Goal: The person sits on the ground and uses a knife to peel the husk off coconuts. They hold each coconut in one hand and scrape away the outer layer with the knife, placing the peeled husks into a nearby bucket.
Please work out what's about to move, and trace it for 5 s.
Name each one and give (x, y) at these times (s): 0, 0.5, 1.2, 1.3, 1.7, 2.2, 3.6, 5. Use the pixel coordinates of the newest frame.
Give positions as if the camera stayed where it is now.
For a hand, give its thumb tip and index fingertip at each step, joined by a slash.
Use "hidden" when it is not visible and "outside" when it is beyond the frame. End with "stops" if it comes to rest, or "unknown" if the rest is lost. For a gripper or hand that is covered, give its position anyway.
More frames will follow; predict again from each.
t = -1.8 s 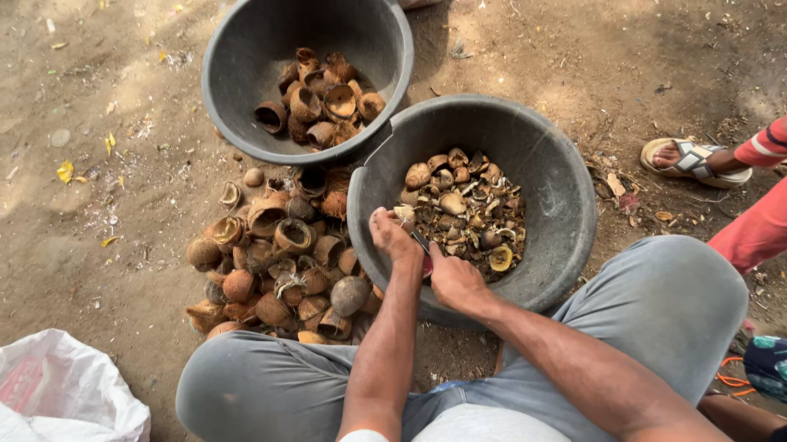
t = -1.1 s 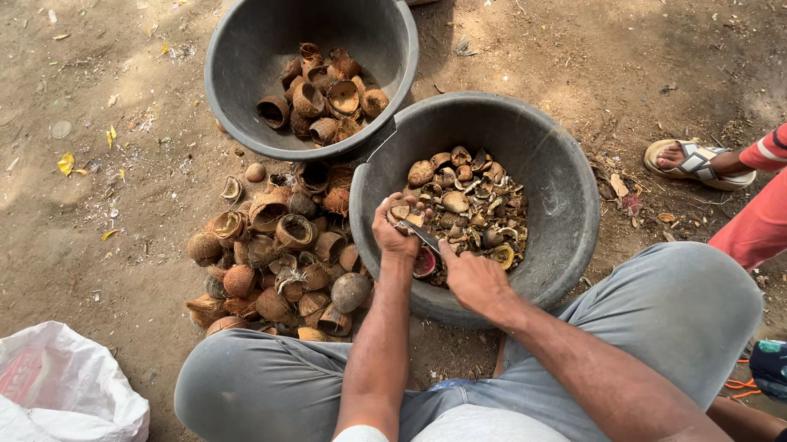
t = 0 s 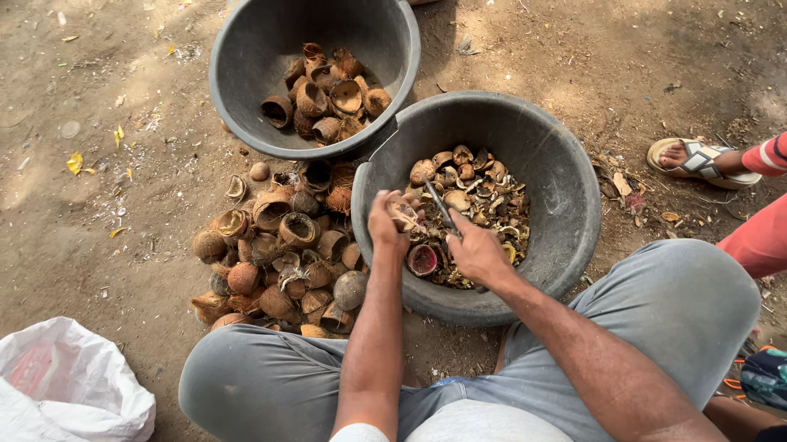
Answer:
knife: (449, 219) (453, 193) (438, 214) (437, 206) (431, 199) (449, 203) (429, 253) (424, 258)
small brown coconut shell: (401, 215) (367, 172) (315, 106) stops
brown coconut shell cup: hidden hidden (348, 245) (338, 233) (359, 190) (423, 218) (389, 211) (383, 211)
left hand: (382, 194)/(398, 189) (302, 177)/(305, 182) (338, 243)/(335, 242) (328, 234)/(328, 237) (341, 194)/(339, 183) (395, 201)/(429, 199) (363, 200)/(382, 188) (354, 197)/(378, 188)
right hand: (456, 237)/(458, 207) (453, 216)/(461, 185) (444, 233)/(445, 203) (441, 225)/(442, 191) (413, 218)/(421, 206) (433, 222)/(440, 215) (446, 275)/(440, 252) (440, 278)/(430, 254)

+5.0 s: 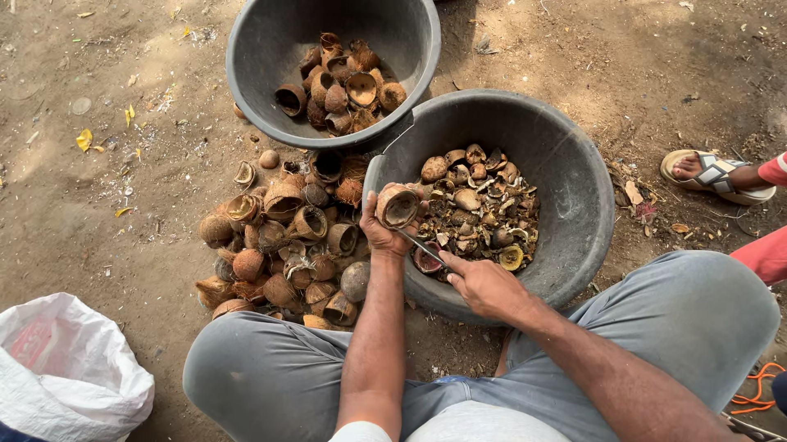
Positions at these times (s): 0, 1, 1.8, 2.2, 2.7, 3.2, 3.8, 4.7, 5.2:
knife: (435, 255) (438, 270) (450, 238) (441, 254) (434, 266) (439, 256) (428, 253) (429, 257) (440, 257)
brown coconut shell cup: (397, 206) (404, 209) (417, 200) (413, 212) (396, 208) (407, 210) (409, 209) (402, 214) (413, 206)
left hand: (369, 191)/(394, 183) (387, 198)/(396, 190) (390, 194)/(400, 191) (402, 193)/(410, 187) (376, 194)/(385, 187) (395, 195)/(404, 183) (388, 197)/(398, 194) (388, 200)/(392, 200) (407, 194)/(408, 190)
right hand: (451, 276)/(442, 251) (435, 278)/(428, 256) (469, 257)/(458, 234) (454, 270)/(441, 248) (437, 280)/(428, 259) (447, 272)/(432, 245) (430, 267)/(423, 247) (430, 268)/(421, 260) (445, 268)/(434, 252)

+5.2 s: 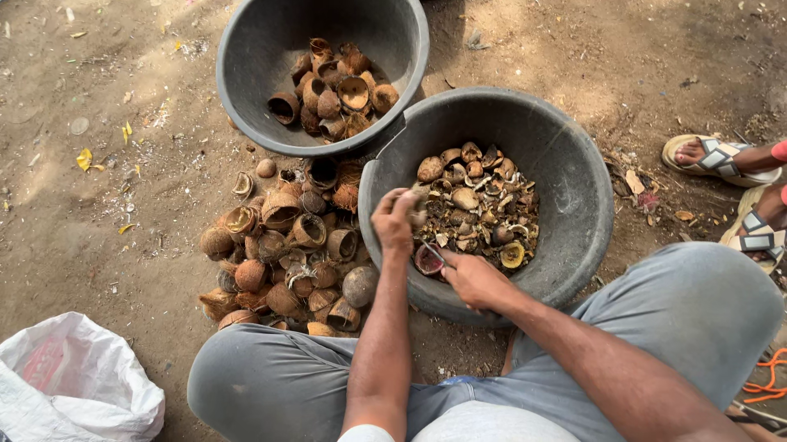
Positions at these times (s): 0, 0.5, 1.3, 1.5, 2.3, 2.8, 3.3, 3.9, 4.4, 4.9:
brown coconut shell cup: (411, 206) (401, 210) (402, 204) (392, 204) (399, 212) (410, 208) (396, 201) stops
left hand: (403, 196)/(404, 191) (387, 198)/(389, 197) (382, 192)/(391, 186) (373, 190)/(383, 180) (382, 198)/(394, 188) (393, 194)/(405, 190) (388, 190)/(390, 181) (399, 192)/(388, 191) (376, 185)/(389, 185) (377, 195)/(392, 180)
right hand: (445, 268)/(433, 253) (428, 268)/(420, 264) (443, 264)/(437, 249) (449, 277)/(444, 250) (456, 276)/(446, 252) (438, 269)/(427, 259) (448, 273)/(430, 247) (432, 269)/(423, 242) (444, 275)/(429, 247) (444, 274)/(436, 245)

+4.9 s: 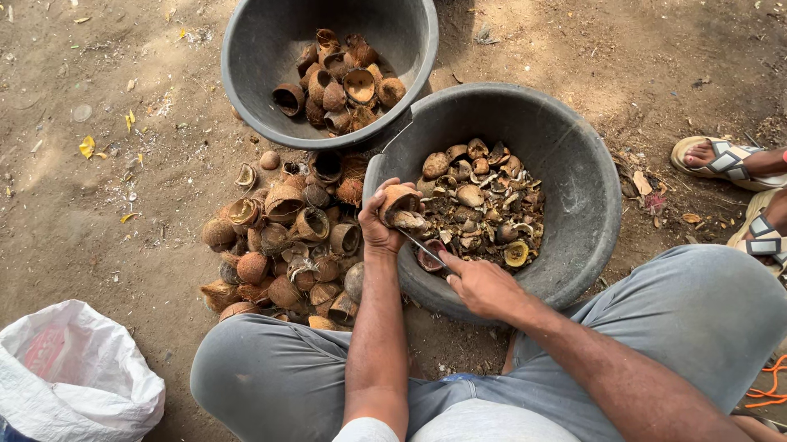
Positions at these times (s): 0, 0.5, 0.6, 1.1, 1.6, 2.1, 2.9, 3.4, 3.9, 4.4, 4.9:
knife: (434, 257) (437, 250) (430, 252) (438, 253) (444, 253) (437, 260) (437, 249) (436, 249) (433, 262) (430, 257) (446, 244)
brown coconut shell cup: (400, 205) (423, 212) (418, 208) (400, 199) (421, 207) (409, 202) (414, 200) (398, 194) (399, 210) (408, 210) (401, 203)
left hand: (380, 194)/(395, 179) (406, 196)/(413, 190) (403, 194)/(411, 188) (384, 189)/(394, 178) (416, 202)/(420, 190) (394, 193)/(400, 189) (410, 191)/(405, 185) (381, 194)/(388, 184) (385, 197)/(396, 186) (397, 195)/(399, 189) (381, 189)/(395, 179)
right hand: (446, 274)/(439, 244) (458, 269)/(446, 251) (437, 268)/(431, 243) (444, 267)/(435, 237) (467, 272)/(454, 255) (433, 269)/(422, 260) (454, 267)/(444, 242) (447, 270)/(443, 245) (441, 281)/(424, 257) (446, 275)/(439, 253) (450, 260)/(437, 235)

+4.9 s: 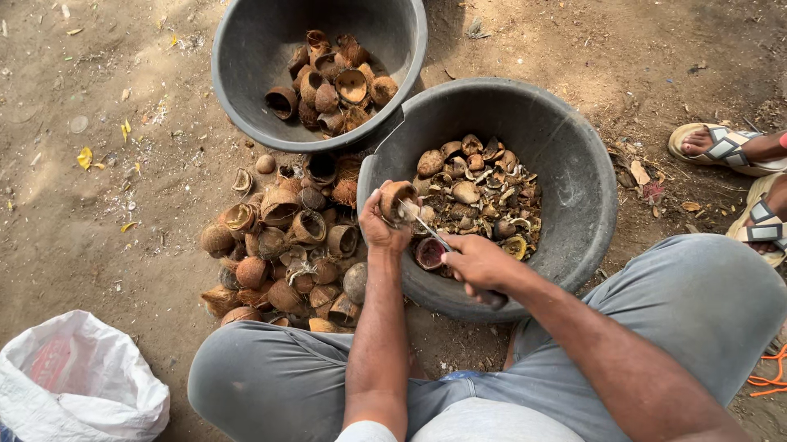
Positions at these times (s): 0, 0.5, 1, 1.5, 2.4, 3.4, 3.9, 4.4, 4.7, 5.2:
knife: (443, 243) (431, 252) (429, 248) (435, 244) (445, 243) (482, 191) (475, 191) (456, 195) (453, 211) (446, 204)
brown coconut shell cup: (397, 203) (401, 206) (391, 199) (397, 210) (398, 217) (406, 201) (335, 79) (342, 104) stops
tan coconut shell with fibrous tuft: hidden hidden hidden hidden hidden hidden hidden (344, 228) (346, 227) (331, 190)
left hand: (376, 189)/(391, 179) (388, 192)/(391, 187) (362, 189)/(374, 181) (385, 193)/(392, 184) (382, 195)/(394, 186) (386, 187)/(399, 187) (326, 150)/(335, 150) (338, 240)/(328, 236) (341, 229)/(340, 231) (314, 201)/(316, 203)
right hand: (447, 259)/(434, 234) (447, 269)/(438, 254) (432, 262)/(423, 254) (448, 260)/(446, 246) (453, 252)/(447, 234) (495, 214)/(497, 190) (489, 215)/(492, 187) (472, 220)/(473, 194) (465, 233)/(467, 205) (445, 229)/(451, 216)

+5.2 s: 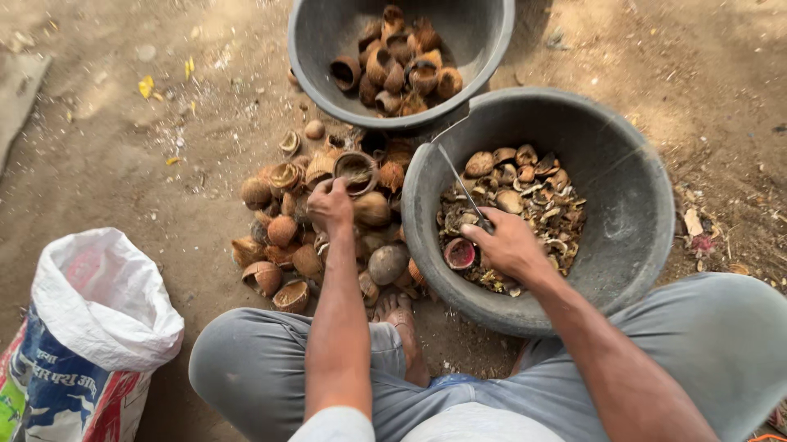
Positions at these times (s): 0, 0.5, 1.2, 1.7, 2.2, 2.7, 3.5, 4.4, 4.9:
knife: (473, 205) (498, 210) (465, 252) (460, 257) (451, 269) (461, 252) (451, 268) (456, 268) (462, 268)
tan coconut shell with fibrous tuft: (355, 173) (464, 210) (410, 205) (433, 213) (413, 208) (418, 205) (422, 207) (411, 203) (416, 210)
left hand: (337, 182)/(338, 184) (413, 209)/(427, 210) (385, 191)/(399, 177) (415, 194)/(429, 191) (387, 189)/(394, 186) (393, 182)/(408, 172) (398, 184)/(407, 183) (385, 180)/(404, 171) (396, 193)/(408, 181)
right hand: (469, 229)/(475, 217) (474, 218)/(476, 218) (486, 278)/(478, 249) (493, 290)/(475, 261) (456, 290)/(453, 263) (484, 279)/(475, 253) (459, 285)/(451, 260) (470, 292)/(458, 263) (470, 290)/(456, 261)

